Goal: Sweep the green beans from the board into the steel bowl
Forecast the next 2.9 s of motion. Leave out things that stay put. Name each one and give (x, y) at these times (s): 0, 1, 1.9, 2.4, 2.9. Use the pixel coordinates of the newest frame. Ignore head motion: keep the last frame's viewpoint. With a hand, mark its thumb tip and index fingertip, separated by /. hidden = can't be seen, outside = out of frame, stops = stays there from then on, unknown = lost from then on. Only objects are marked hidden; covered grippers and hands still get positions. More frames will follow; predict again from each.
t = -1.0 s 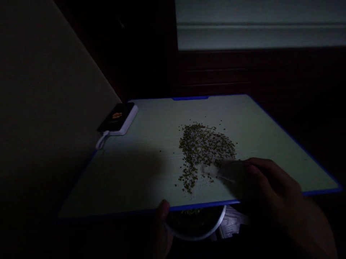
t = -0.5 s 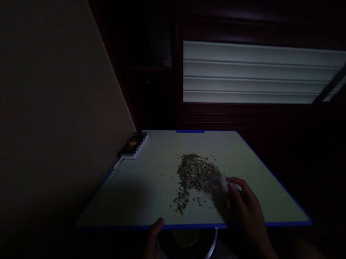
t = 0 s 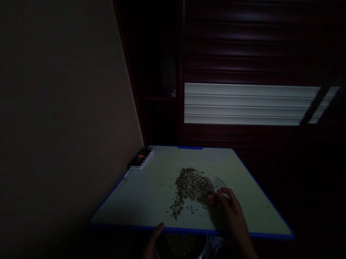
clear plastic scraper: (215, 190) (217, 198) (221, 198) (221, 189) (220, 192)
right hand: (219, 194)/(218, 195) (218, 192)/(217, 187) (228, 190)/(226, 185) (226, 193)/(232, 179) (229, 192)/(227, 190)

